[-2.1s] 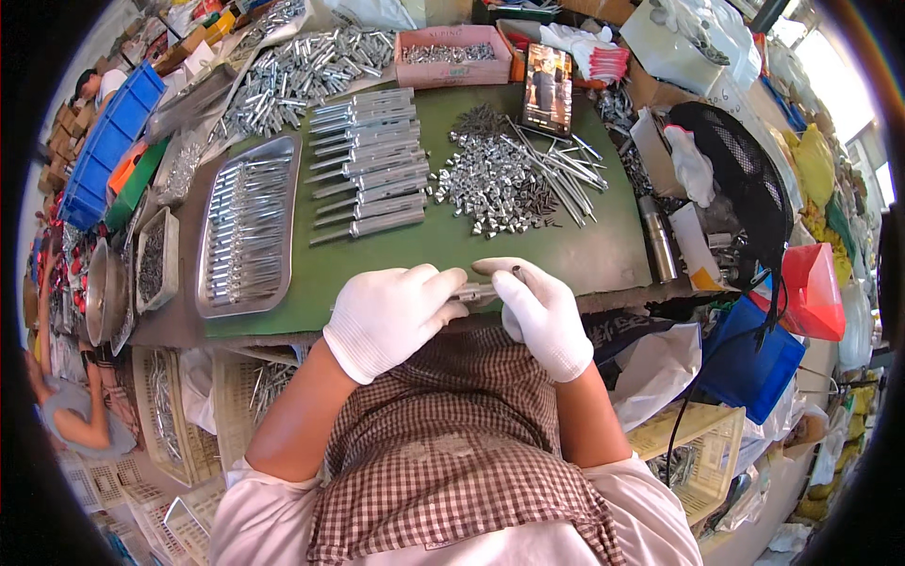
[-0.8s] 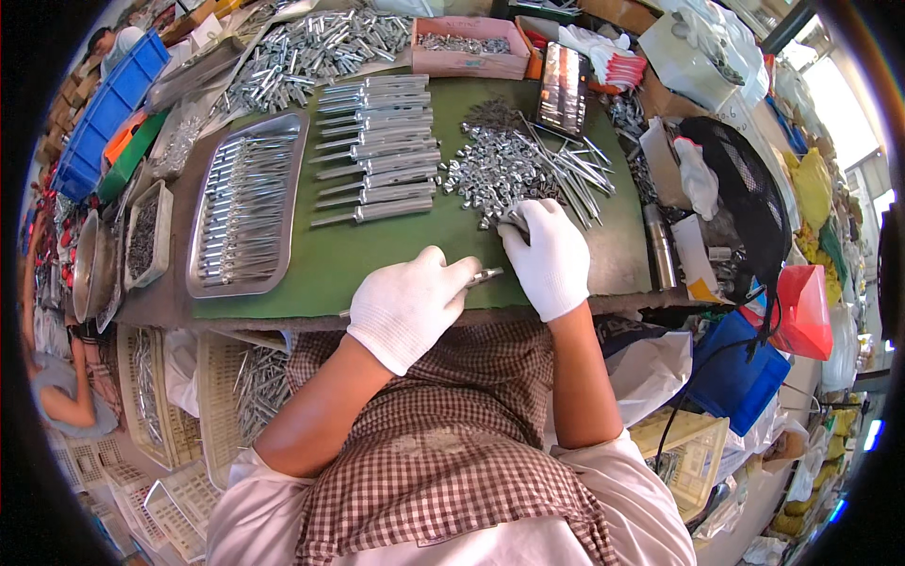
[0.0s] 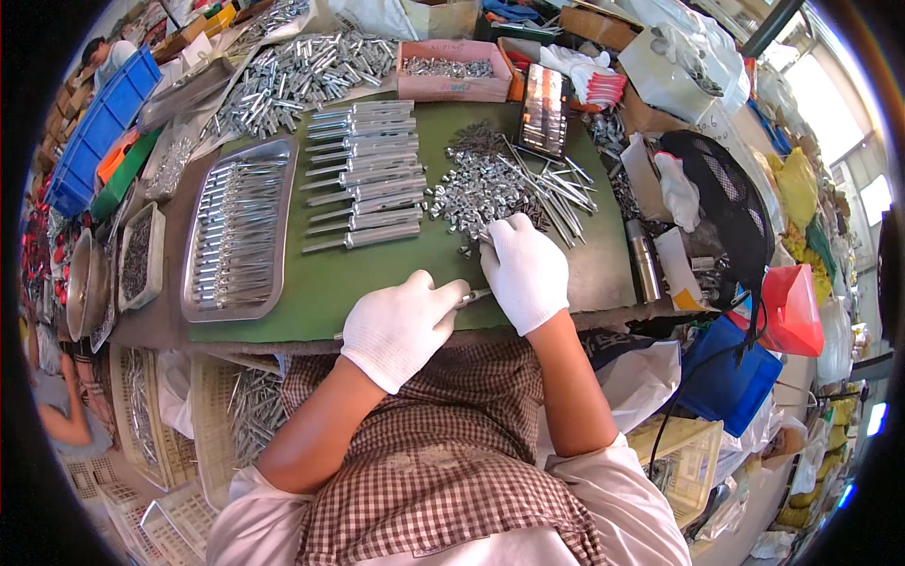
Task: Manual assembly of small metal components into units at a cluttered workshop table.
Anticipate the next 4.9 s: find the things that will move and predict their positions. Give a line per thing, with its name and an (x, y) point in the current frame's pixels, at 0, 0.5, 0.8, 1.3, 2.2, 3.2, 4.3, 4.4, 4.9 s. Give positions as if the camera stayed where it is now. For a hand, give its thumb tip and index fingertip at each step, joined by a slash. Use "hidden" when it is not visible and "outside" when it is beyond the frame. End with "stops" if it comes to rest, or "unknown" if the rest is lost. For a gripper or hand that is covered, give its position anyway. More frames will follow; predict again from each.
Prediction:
steel rod and sleeve assembly: (436, 307) (434, 307) (434, 309) (437, 311) (431, 311) (427, 323) (428, 313) (427, 315) (425, 322)
slim metal hand tool: (488, 239) (487, 243) (501, 289) (543, 245) (490, 299) (500, 300) (499, 300) (492, 307) (475, 299)
right hand: (487, 247)/(495, 243) (484, 250)/(495, 246) (485, 287)/(491, 277) (520, 246)/(535, 246) (482, 303)/(488, 295) (501, 268)/(489, 313) (482, 300)/(481, 294) (479, 303)/(479, 297) (473, 303)/(481, 294)

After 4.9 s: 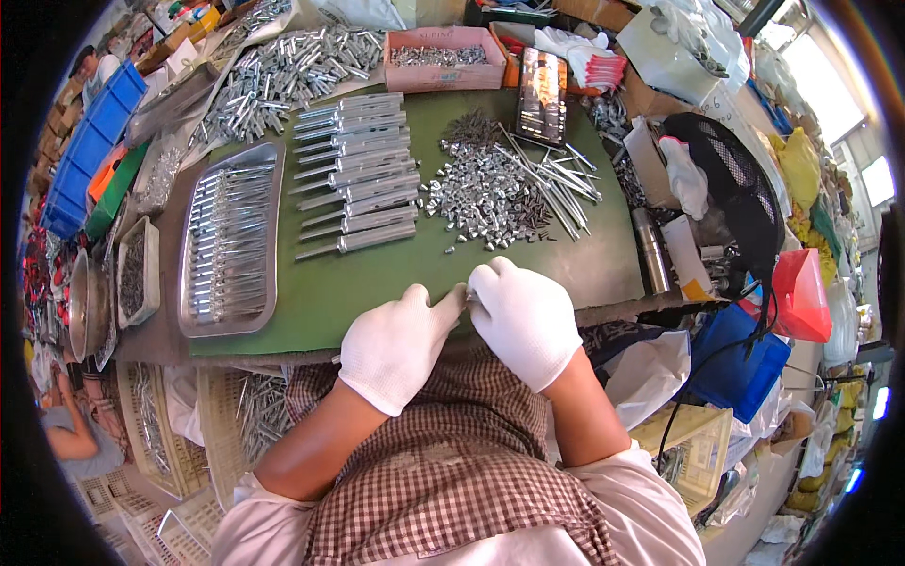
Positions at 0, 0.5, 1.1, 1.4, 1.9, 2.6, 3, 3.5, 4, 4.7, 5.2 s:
steel rod and sleeve assembly: (362, 241) (362, 241) (362, 241) (362, 241) (362, 241) (353, 265) (414, 298) (420, 303) (426, 310) (427, 312) (433, 313)
slim metal hand tool: (475, 299) (524, 265) (521, 281) (531, 264) (491, 282) (494, 269) (493, 272) (493, 281) (480, 222) (529, 270) (522, 272)
left hand: (443, 319)/(455, 292) (448, 315)/(462, 289) (453, 310)/(449, 291) (434, 317)/(431, 293) (320, 360)/(316, 337) (373, 278)/(366, 256) (426, 312)/(426, 279) (426, 310)/(441, 288) (447, 313)/(450, 296) (447, 314)/(453, 298) (453, 315)/(457, 300)
right hand: (474, 303)/(481, 294) (551, 218)/(517, 271) (538, 235)/(515, 296) (558, 227)/(527, 280) (493, 246)/(486, 269) (472, 277)/(453, 260) (474, 280)/(458, 272) (475, 289)/(481, 277) (478, 228)/(486, 217) (506, 269)/(511, 262) (514, 268)/(516, 260)

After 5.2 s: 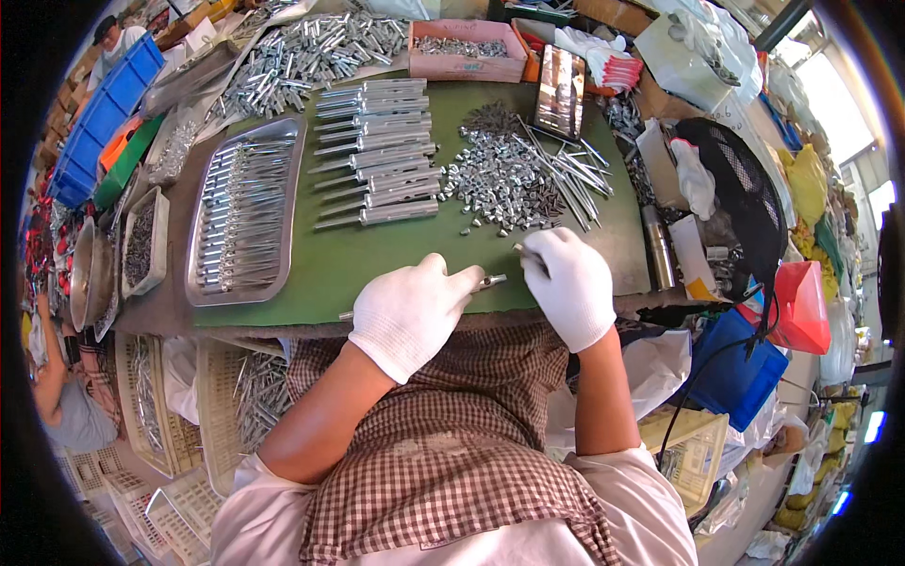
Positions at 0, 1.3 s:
slim metal hand tool: (534, 259) (503, 290)
right hand: (527, 255)/(529, 246) (491, 290)/(498, 283)

